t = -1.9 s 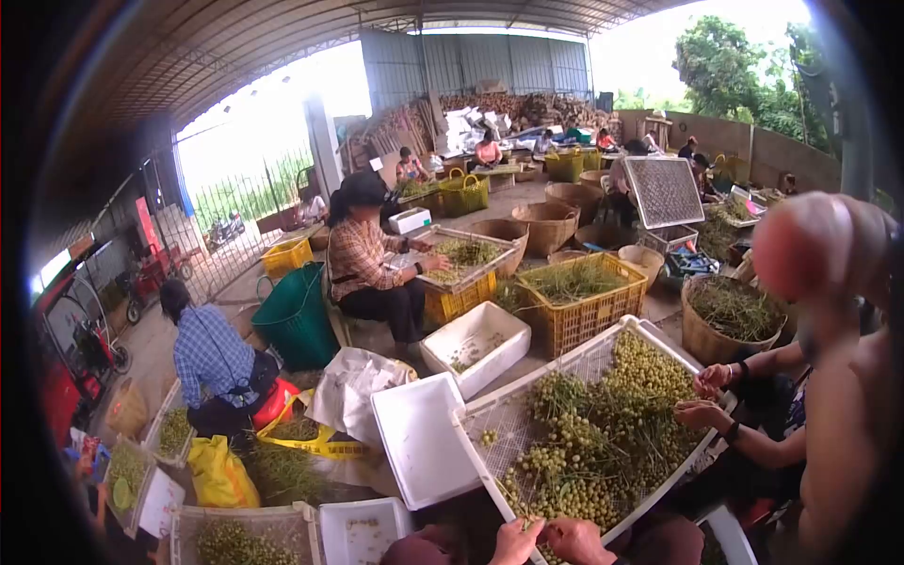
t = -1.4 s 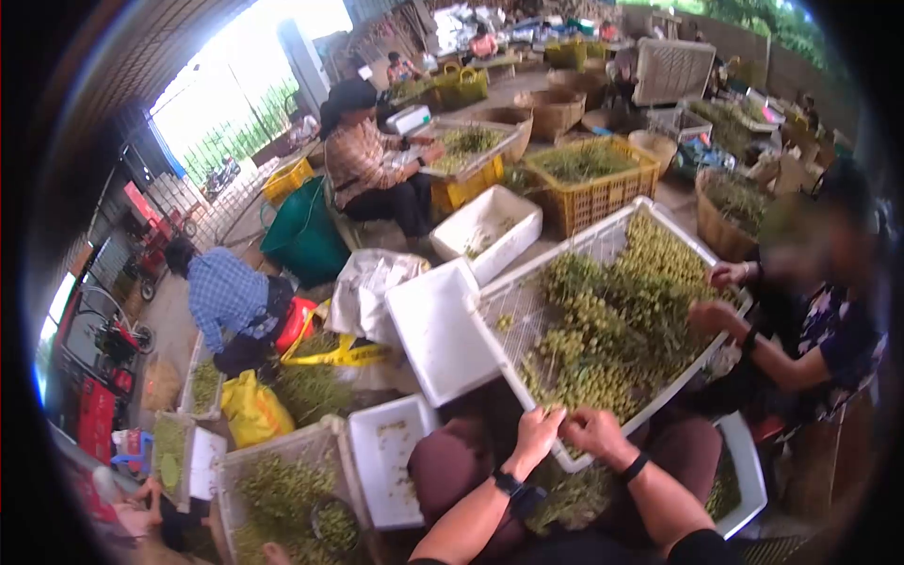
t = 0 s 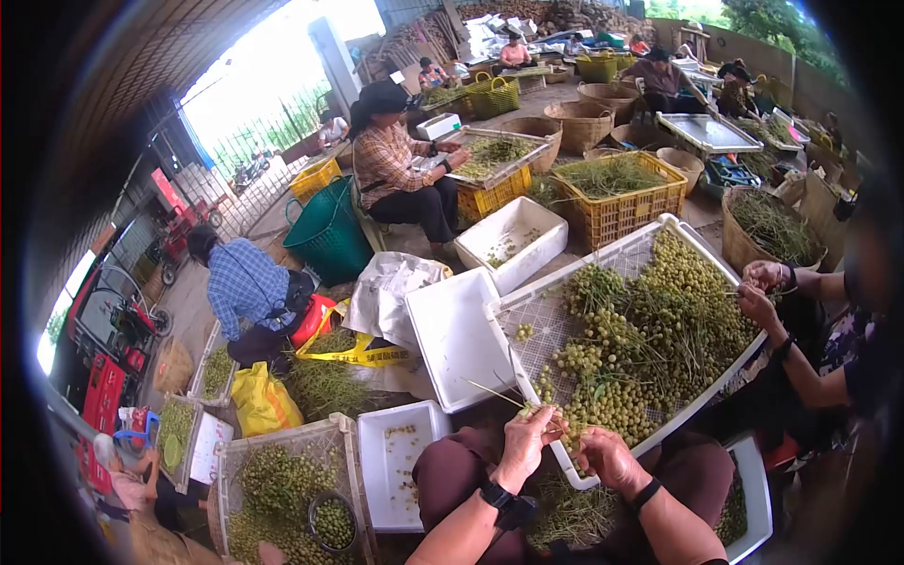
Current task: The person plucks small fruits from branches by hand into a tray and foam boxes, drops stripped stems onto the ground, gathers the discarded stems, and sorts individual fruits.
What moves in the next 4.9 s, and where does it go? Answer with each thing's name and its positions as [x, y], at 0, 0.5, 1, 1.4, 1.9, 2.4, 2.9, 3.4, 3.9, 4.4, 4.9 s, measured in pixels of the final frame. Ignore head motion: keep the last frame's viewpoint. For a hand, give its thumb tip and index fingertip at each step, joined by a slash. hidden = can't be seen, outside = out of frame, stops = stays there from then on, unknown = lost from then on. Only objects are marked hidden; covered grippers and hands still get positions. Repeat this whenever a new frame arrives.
right hand: [585, 438]/[582, 441] [592, 427]/[590, 437] [595, 425]/[591, 430] [597, 422]/[591, 422] [606, 416]/[600, 414] [594, 428]/[582, 438] [595, 425]/[591, 425] [595, 429]/[593, 428] [623, 412]/[594, 414] [624, 408]/[625, 399] [587, 431]/[587, 433]

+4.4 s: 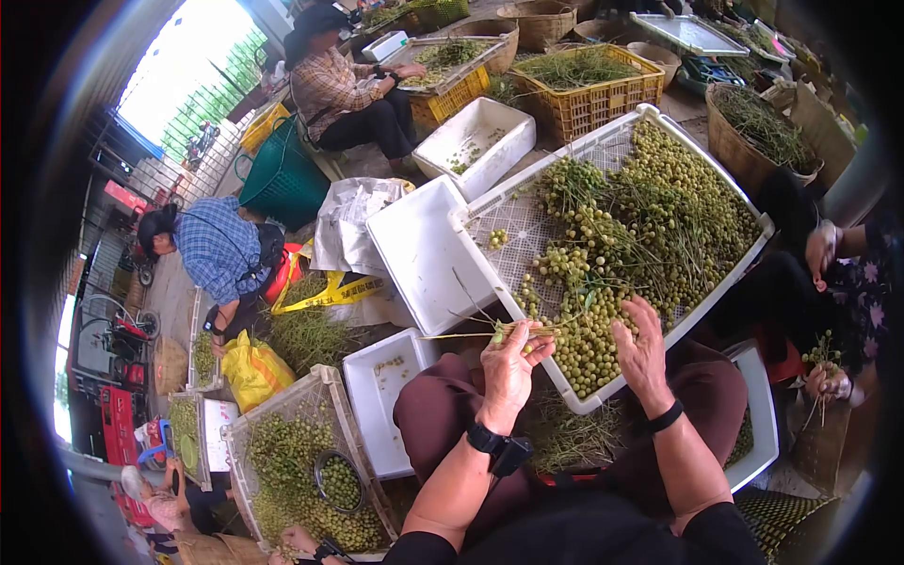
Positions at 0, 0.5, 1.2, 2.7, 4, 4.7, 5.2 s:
thin-stemmed fruit branch: [517, 333] [534, 344] [538, 346] [517, 351] hidden hidden hidden
left hand: [519, 325]/[530, 322] [534, 333]/[545, 331] [551, 339]/[560, 335] [525, 348]/[531, 349] [548, 395]/[550, 380] [552, 388]/[552, 375] [559, 396]/[560, 382]
right hand: [620, 322]/[620, 310] [581, 353]/[581, 354] [569, 364]/[564, 366] [571, 384]/[571, 392] [656, 328]/[647, 340] [654, 335]/[650, 355] [765, 383]/[774, 374]

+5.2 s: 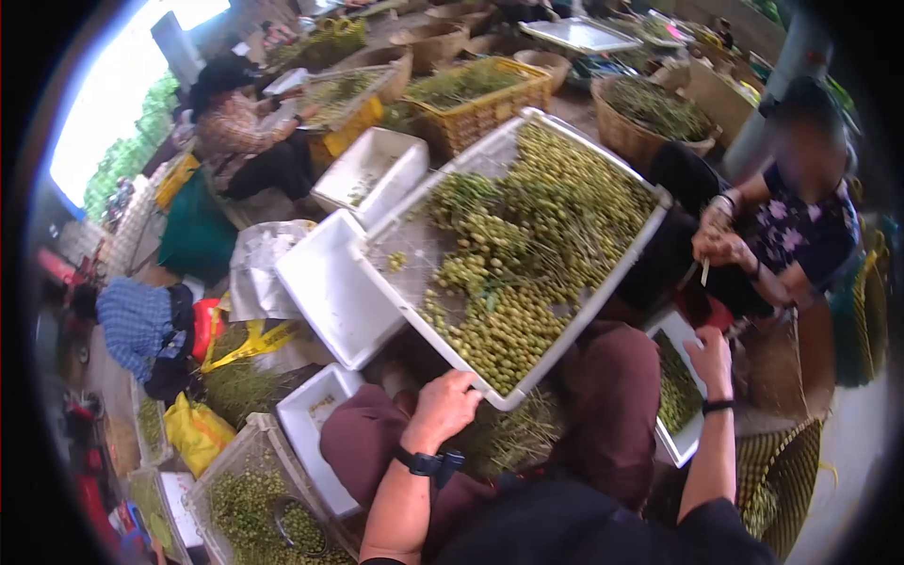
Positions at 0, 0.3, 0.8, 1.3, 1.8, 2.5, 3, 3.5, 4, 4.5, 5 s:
leafy fruit branch: hidden hidden hidden [501, 355] [496, 374] [471, 372] [482, 370] [467, 359] [475, 362] [460, 354] [473, 372]
left hand: [479, 392]/[477, 380] [484, 392]/[482, 381] [453, 379]/[451, 367] [492, 366]/[472, 332] [482, 362]/[487, 359] [455, 377]/[461, 359] [474, 356]/[478, 355] [445, 351]/[451, 350] [454, 353]/[460, 355] [439, 353]/[443, 357] [453, 360]/[457, 362]
right hand: [691, 335]/[699, 324] [592, 301]/[590, 295] [514, 290]/[517, 289] [518, 338]/[521, 339] [518, 326]/[514, 340] [509, 355]/[491, 353] [503, 354]/[502, 365] [511, 345]/[504, 354] [498, 356]/[490, 358] [508, 345]/[500, 349] [493, 366]/[492, 368]

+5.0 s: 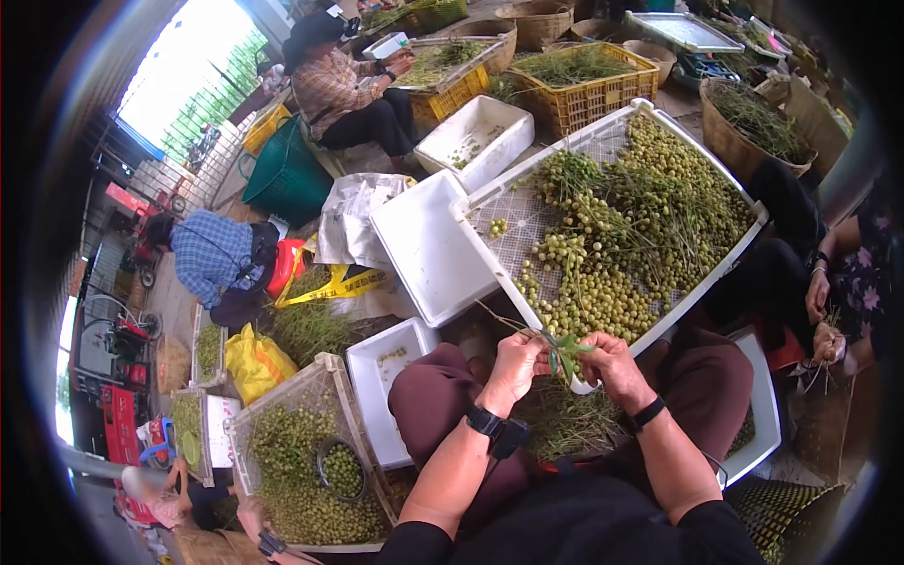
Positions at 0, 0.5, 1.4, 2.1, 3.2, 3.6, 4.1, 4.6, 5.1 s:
leafy fruit branch: [561, 349] [557, 337] [562, 340] [540, 339] [553, 339] [566, 339] [570, 332] [560, 343] [584, 354]
sprig of yellow-green fruits: hidden hidden hidden hidden [593, 297] [596, 327] [582, 326] [580, 325] hidden
left hand: [543, 334]/[547, 337] [539, 329]/[543, 333] [543, 327]/[546, 329] [522, 328]/[526, 325] [544, 322]/[546, 327] [570, 338]/[575, 319] [573, 323]/[574, 318] [561, 319]/[564, 317] [578, 330]/[582, 328]
right hand: [582, 347]/[580, 349] [579, 357]/[574, 362] [573, 365]/[566, 367] [591, 313]/[587, 322] [623, 318]/[623, 325] [613, 331]/[613, 340] [605, 340]/[603, 350] [603, 333]/[599, 329] [594, 326]/[596, 331]

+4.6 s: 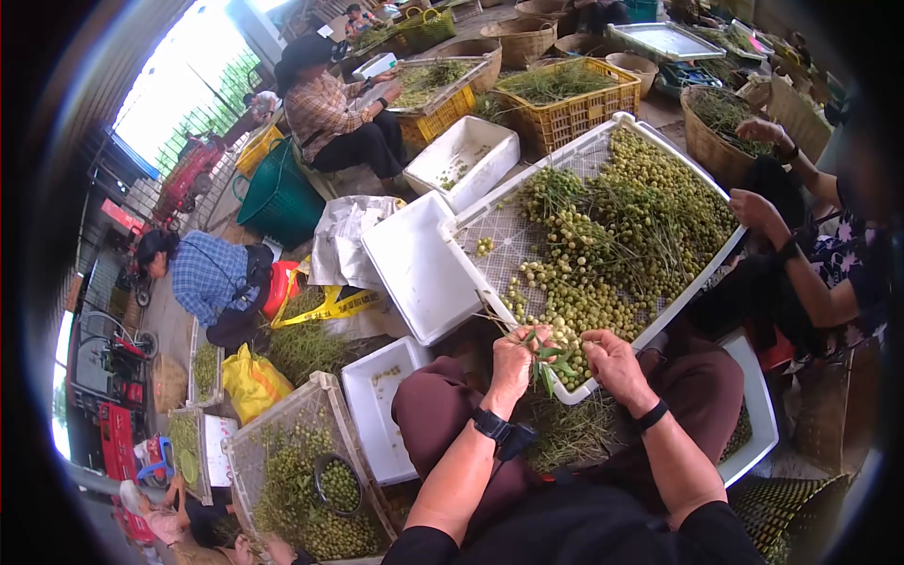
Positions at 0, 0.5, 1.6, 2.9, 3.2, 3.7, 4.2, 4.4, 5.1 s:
leafy fruit branch: [544, 355] [569, 365] [532, 352] [555, 348] [555, 348] [558, 349] [554, 343] [544, 339] [542, 347]
sprig of yellow-green fruits: [564, 336] hidden [574, 355] [574, 343] hidden hidden hidden hidden hidden
left hand: [545, 331]/[548, 330] [563, 342]/[567, 340] [546, 329]/[552, 334] [555, 325]/[560, 328] [557, 323]/[561, 327] [559, 323]/[562, 327] [547, 316]/[548, 319] [543, 313]/[545, 315] [545, 320]/[550, 325]
right hand: [586, 344]/[582, 340] [577, 337]/[579, 342] [767, 364]/[767, 365] [585, 331]/[583, 335] [584, 333]/[583, 335] [586, 341]/[585, 338] [595, 331]/[596, 327] [594, 331]/[595, 326] [582, 333]/[574, 334]

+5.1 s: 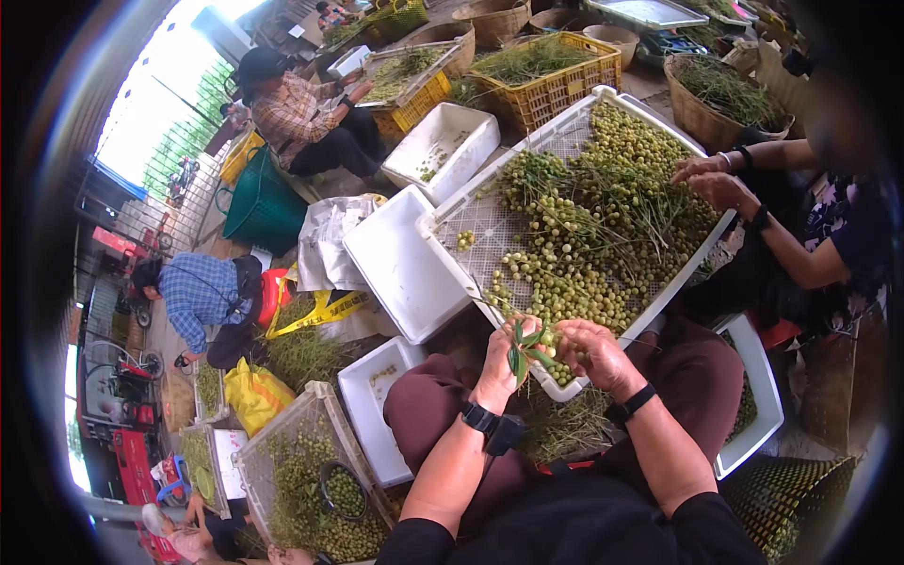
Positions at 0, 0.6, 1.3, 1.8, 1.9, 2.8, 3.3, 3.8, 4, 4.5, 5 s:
leafy fruit branch: [527, 347] [536, 347] [536, 345] [552, 362] [551, 360] [550, 358] [533, 347] [541, 353] [503, 343] [509, 350] [535, 357]
sprig of yellow-green fruits: hidden hidden hidden hidden hidden hidden hidden hidden [535, 337] [546, 346] [555, 337]
left hand: [527, 319]/[534, 323] [528, 318]/[526, 322] [531, 320]/[532, 322] [549, 340]/[554, 341] [548, 342]/[556, 342] [547, 332]/[550, 334] [528, 323]/[532, 321] [531, 326]/[534, 325] [504, 318]/[512, 321] [513, 329]/[520, 336] [542, 340]/[544, 336]
right hand: [568, 329]/[560, 331] [570, 327]/[566, 332] [569, 321]/[565, 333] [565, 325]/[560, 333] [565, 326]/[562, 333] [560, 327]/[555, 332] [578, 317]/[564, 329] [576, 325]/[576, 327] [590, 304]/[589, 295] [550, 360]/[543, 333] [558, 349]/[556, 327]

